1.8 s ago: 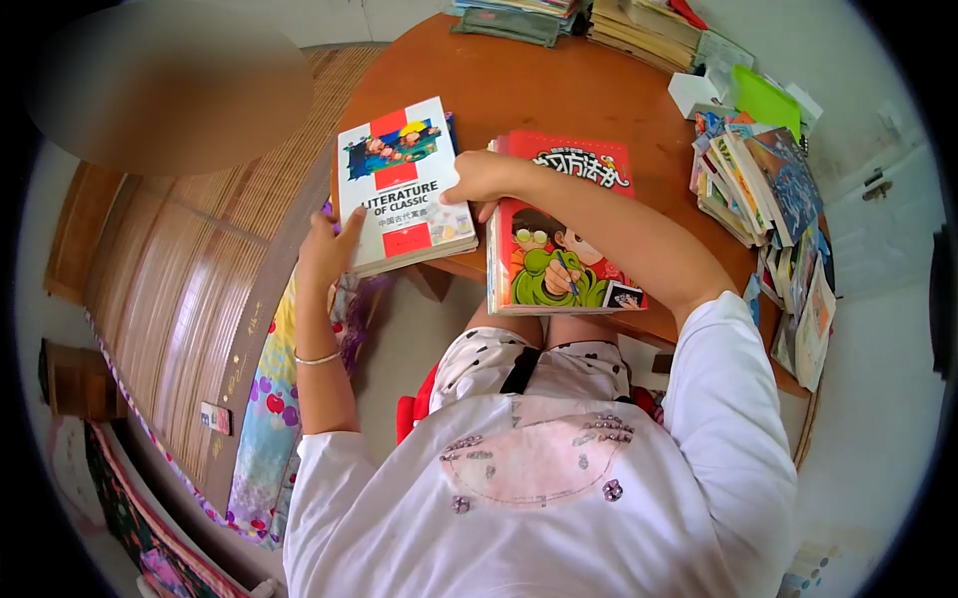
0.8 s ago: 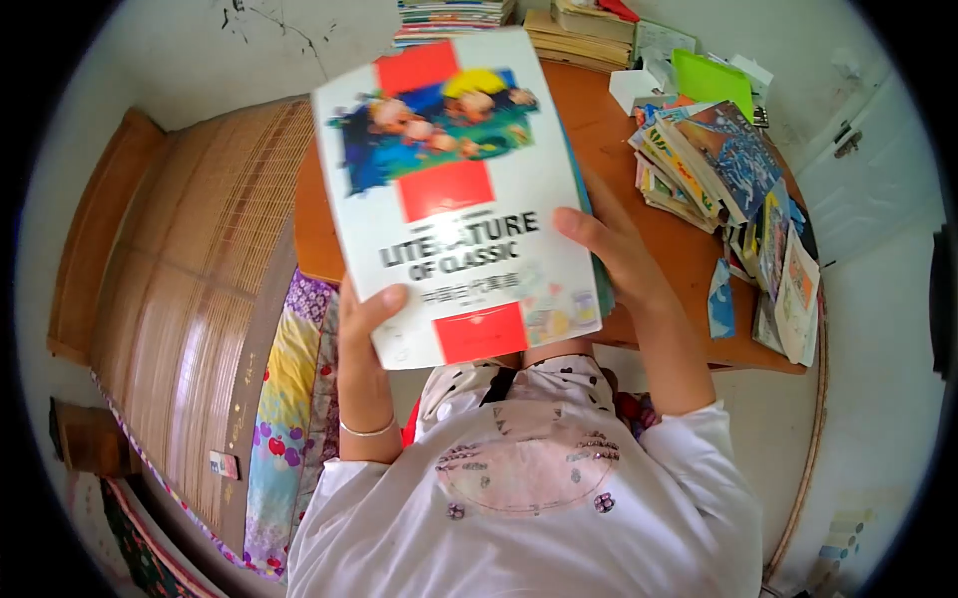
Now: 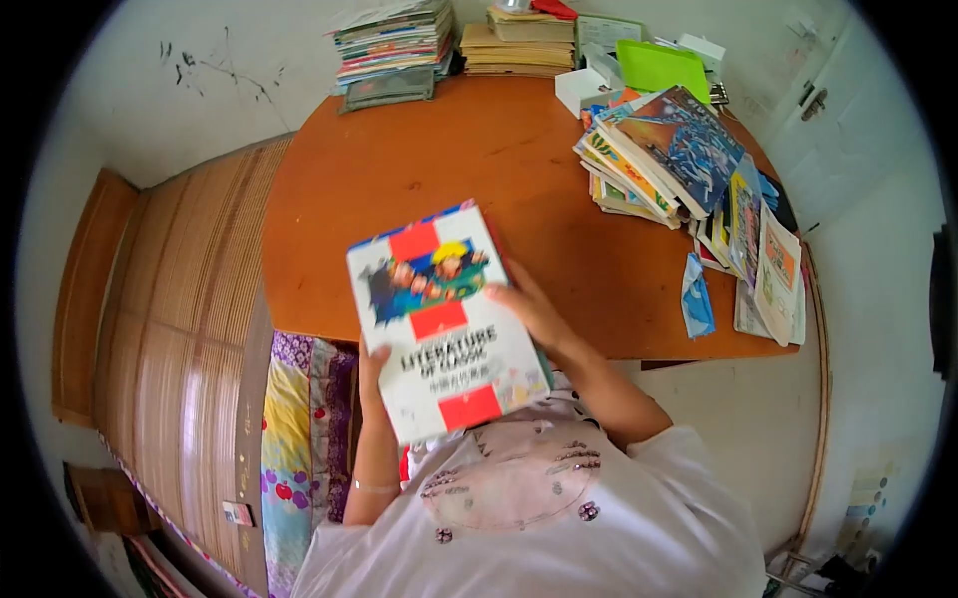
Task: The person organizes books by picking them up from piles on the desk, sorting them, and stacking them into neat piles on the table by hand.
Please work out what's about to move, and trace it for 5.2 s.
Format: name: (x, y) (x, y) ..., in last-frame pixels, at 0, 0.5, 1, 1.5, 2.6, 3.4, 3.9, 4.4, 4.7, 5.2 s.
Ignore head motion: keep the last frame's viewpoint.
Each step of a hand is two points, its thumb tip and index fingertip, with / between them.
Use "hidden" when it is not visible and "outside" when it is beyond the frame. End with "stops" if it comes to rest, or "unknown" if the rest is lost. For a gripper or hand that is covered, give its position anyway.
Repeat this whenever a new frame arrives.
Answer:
stack of books with white Literature of Classic cover: (445, 329) (424, 395) (474, 259) (474, 233) (476, 224) (485, 229) (503, 237) (484, 254) (476, 302) (449, 161)
stack of books with red cartoon cover: hidden (452, 272) (464, 187) (453, 168) (455, 159) (466, 165) (482, 177) (464, 187) (458, 235) (465, 216)
thin dark blue picture book: (419, 221) (387, 292) (459, 231) (470, 221) outside (451, 141) (473, 146) (465, 148) (452, 196) hidden
left hand: (386, 354)/(391, 327) (383, 435)/(380, 397) (423, 336)/(388, 245) (434, 309)/(368, 211) (432, 303)/(362, 203) (444, 306)/(361, 204) (438, 325)/(395, 225) (436, 334)/(405, 267) (391, 312)/(410, 300) (406, 184)/(416, 189)
right hand: (487, 288)/(486, 261) (472, 388)/(466, 309) (525, 286)/(531, 215) (553, 215)/(564, 131) outside (555, 211)/(533, 166) (538, 302)/(529, 237) (519, 304)/(523, 230) (522, 311)/(529, 228) (484, 162)/(479, 163)

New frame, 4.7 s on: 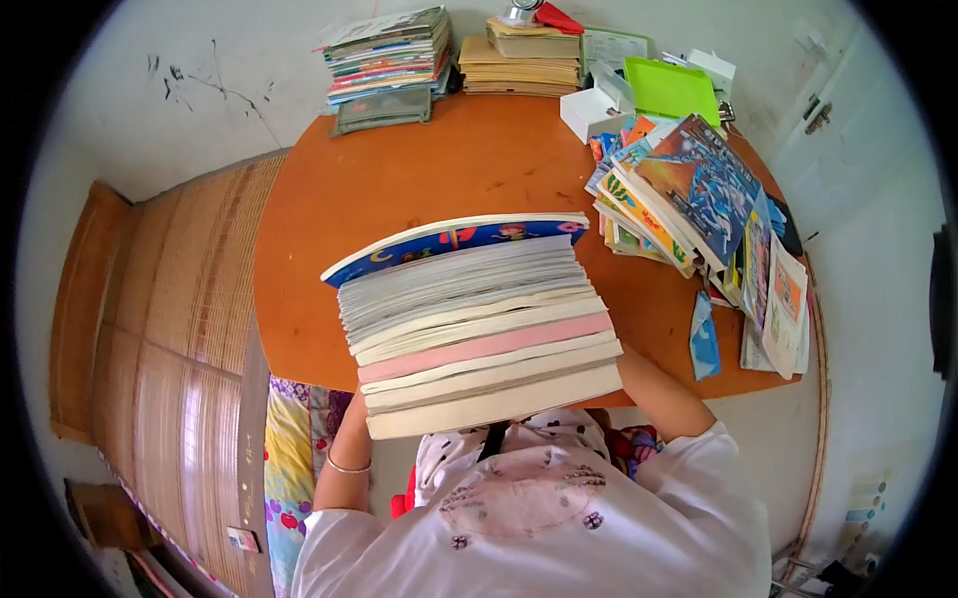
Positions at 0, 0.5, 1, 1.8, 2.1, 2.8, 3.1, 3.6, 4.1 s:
stack of books with white Literature of Classic cover: (482, 351) (451, 202) (469, 159) (478, 144) stops
stack of books with red cartoon cover: (461, 278) (468, 258) (475, 237) (477, 214) stops
thick blue and orange robot book: (700, 184) (700, 184) (700, 184) (663, 216) (520, 338) (466, 287) hidden hidden hidden
light blue book with girl and white circle: hidden hidden hidden (712, 147) (712, 147) (555, 314) (517, 340) (528, 339) hidden
blue and yellow comic book: hidden hidden hidden hidden hidden (680, 192) (680, 192) (675, 193) (520, 336)
left hand: (393, 359)/(411, 343) (405, 233)/(416, 232) (425, 160)/(438, 180) (453, 200)/(460, 199) (476, 345)/(471, 307) (473, 344)/(470, 302) (484, 352)/(468, 305) (492, 352)/(483, 314) (496, 367)/(482, 316)
right hand: (533, 371)/(540, 281) (492, 212)/(483, 205) (526, 161)/(527, 164) (631, 290)/(651, 248) (529, 420)/(526, 377) (564, 387)/(548, 368) (532, 406)/(518, 389) (655, 248)/(662, 225) (550, 416)/(540, 400)

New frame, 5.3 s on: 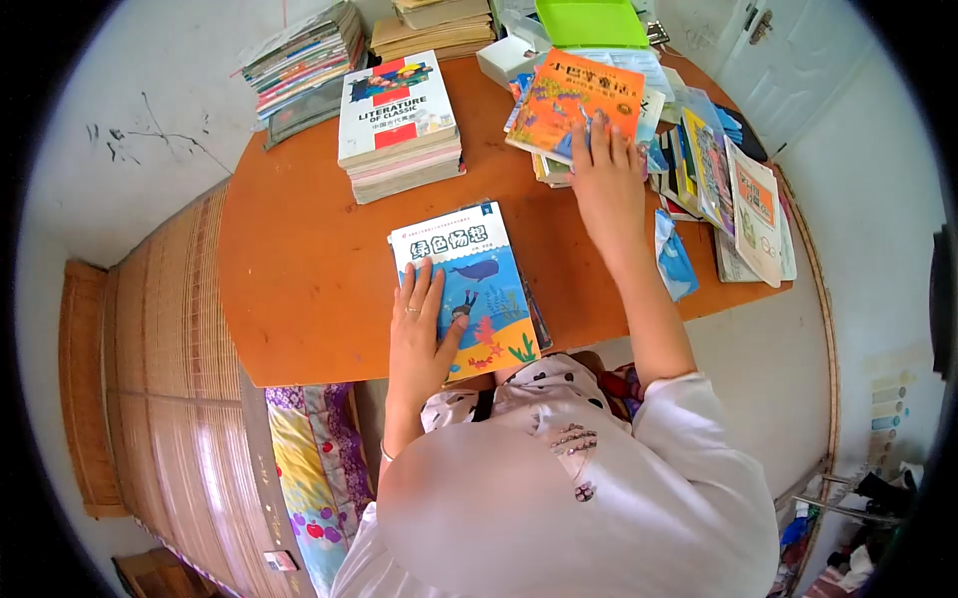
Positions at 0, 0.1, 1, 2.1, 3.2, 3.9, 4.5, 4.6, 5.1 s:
book with whale and ocean cover: (467, 292) (467, 291) (401, 252) (404, 282) (401, 301) hidden hidden hidden hidden
orange fairy tale book: (578, 109) (566, 126) (474, 287) (472, 291) (424, 335) hidden hidden hidden hidden
white Sanguoyanyi book with horse rider: hidden (637, 99) (637, 99) (604, 117) (481, 267) (472, 293) (402, 291) stops
purple children's book: hidden hidden (565, 79) (565, 79) (565, 79) (582, 131) (472, 292) (471, 292) (461, 297)
pink book with swan princess: hidden hidden hidden hidden hidden hidden (590, 123) (595, 120) (561, 189)
left hand: (458, 317)/(440, 272) (460, 314)/(438, 274) (462, 335)/(443, 277) (549, 350)/(539, 316) (540, 366)/(541, 355) (525, 371)/(507, 322) (506, 376)/(481, 323) (508, 377)/(483, 325) (505, 377)/(475, 330)
right hand: (585, 162)/(583, 124) (587, 185)/(580, 146) (547, 371)/(546, 353) (597, 176)/(603, 152) (515, 317)/(491, 306) (601, 190)/(593, 165) (575, 189)/(583, 146) (588, 174)/(588, 143) (537, 254)/(543, 185)

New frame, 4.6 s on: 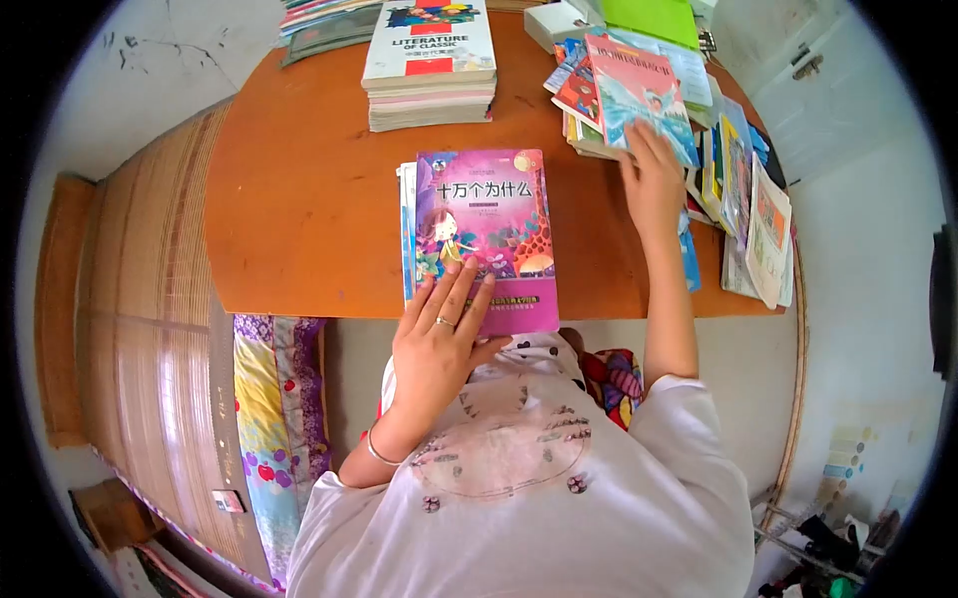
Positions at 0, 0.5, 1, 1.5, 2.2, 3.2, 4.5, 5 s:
thick blue and orange robot book: hidden hidden hidden hidden hidden (500, 160) (508, 165) (530, 181)
purple children's book: (486, 239) (475, 242) (460, 255) (485, 330) hidden hidden hidden hidden
pink book with swan princess: (644, 99) (597, 155) (516, 173) (478, 237) (446, 358) (520, 281) (527, 292) (540, 303)
left hand: (503, 339)/(490, 277) (502, 338)/(481, 281) (421, 302)/(401, 253) (416, 228)/(413, 205) (411, 399)/(387, 345) (495, 298)/(364, 167) (471, 299)/(419, 224) (466, 299)/(417, 218)
right hand: (623, 149)/(631, 118) (557, 216)/(580, 147) (545, 264)/(516, 237) (527, 214)/(522, 225) (477, 348)/(491, 289) (602, 294)/(591, 208) (517, 290)/(549, 247) (523, 289)/(538, 250)

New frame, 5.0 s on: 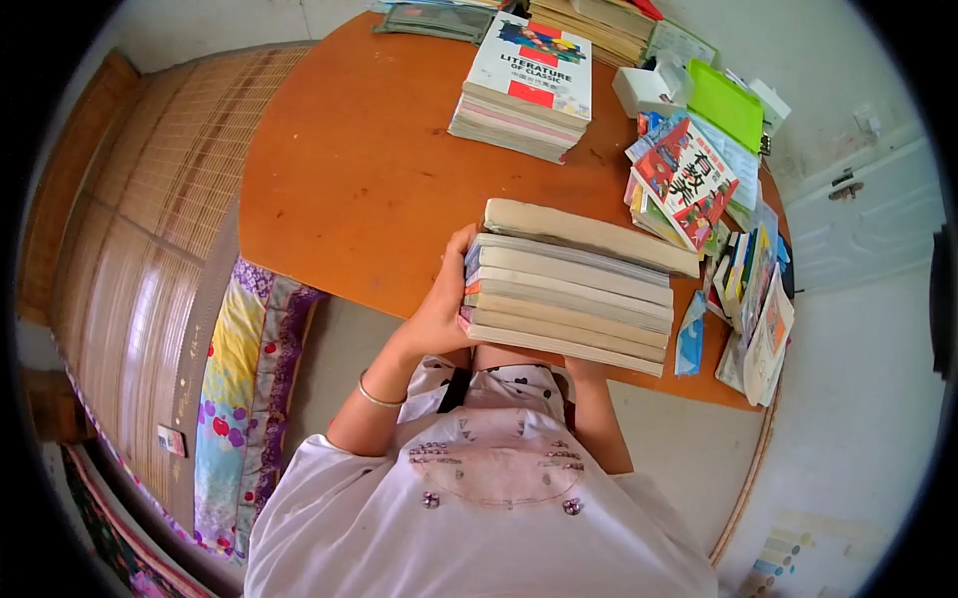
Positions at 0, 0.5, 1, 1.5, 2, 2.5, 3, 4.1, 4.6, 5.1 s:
thick blue and orange robot book: (591, 236) (565, 247) (529, 182) hidden hidden hidden hidden hidden hidden hidden
pink book with swan princess: (566, 350) (535, 359) (499, 299) (517, 267) (519, 245) (511, 243) (449, 188) hidden hidden hidden
red and white comic book: (687, 182) (687, 182) (687, 182) (687, 182) (687, 182) (666, 182) (511, 233) (458, 194) (458, 164) (455, 168)
teal book with red fox: hidden hidden hidden hidden hidden (690, 154) (690, 154) (522, 227) (514, 236) (510, 238)
blue and green book with pigs and panda: hidden hidden hidden hidden hidden hidden hidden (669, 177) (669, 177) (615, 189)
left hand: (508, 329)/(481, 236) (480, 314)/(474, 255) (458, 322)/(468, 270) (469, 345)/(471, 282) (480, 280)/(458, 276) (465, 287)/(441, 240) (448, 264)/(436, 218) (461, 282)/(445, 210) (470, 285)/(457, 202) (467, 281)/(453, 204)
right hand: (547, 330)/(571, 299) (579, 321)/(592, 271) (555, 334)/(577, 257) (562, 347)/(565, 292) (569, 282)/(557, 277) (654, 234)/(655, 201) (515, 315)/(493, 289) (521, 315)/(510, 288) (558, 290)/(561, 254) (631, 267)/(634, 231)

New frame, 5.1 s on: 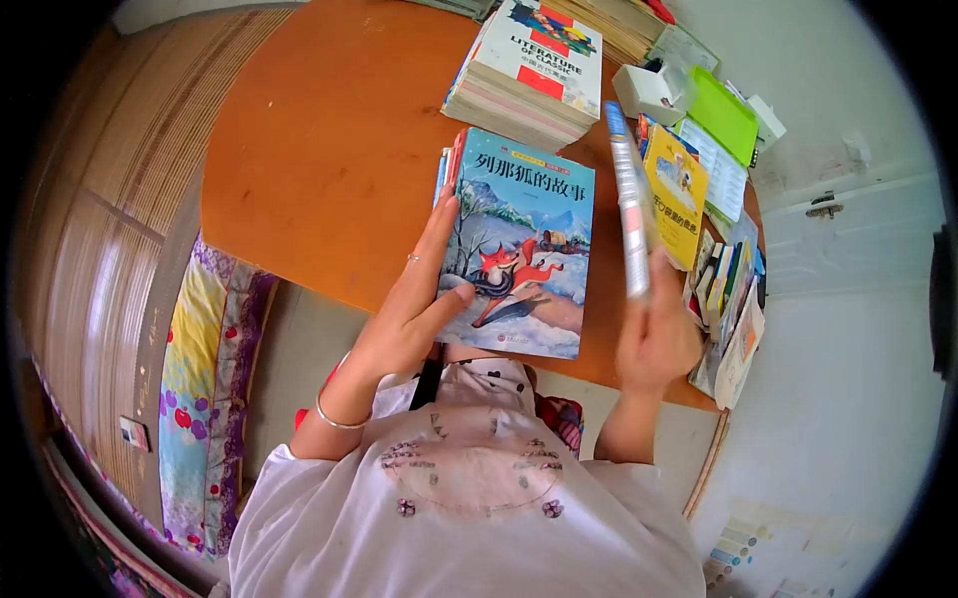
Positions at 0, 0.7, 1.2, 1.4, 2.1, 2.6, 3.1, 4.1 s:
teal book with red fox: (516, 244) (446, 245) hidden hidden hidden hidden hidden hidden
blue and green book with pigs and panda: (630, 202) (514, 250) (527, 243) (528, 243) hidden hidden hidden hidden
yellow book: (675, 191) (675, 191) (675, 191) (675, 191) (524, 241) (526, 243) (505, 229) (460, 200)
blue dragon book: hidden hidden hidden hidden (672, 196) (677, 188) (663, 201) (548, 251)
left hand: (466, 288)/(454, 200) (469, 352)/(456, 216) (499, 362)/(481, 236) (498, 363)/(476, 233) (493, 360)/(461, 218) (499, 368)/(478, 238) unknown
right hand: (639, 285)/(650, 252) (530, 351)/(616, 258) (524, 356)/(596, 252) (535, 350)/(600, 246) (510, 345)/(497, 316) (656, 229)/(673, 204) (647, 244)/(651, 227) (505, 347)/(497, 318)

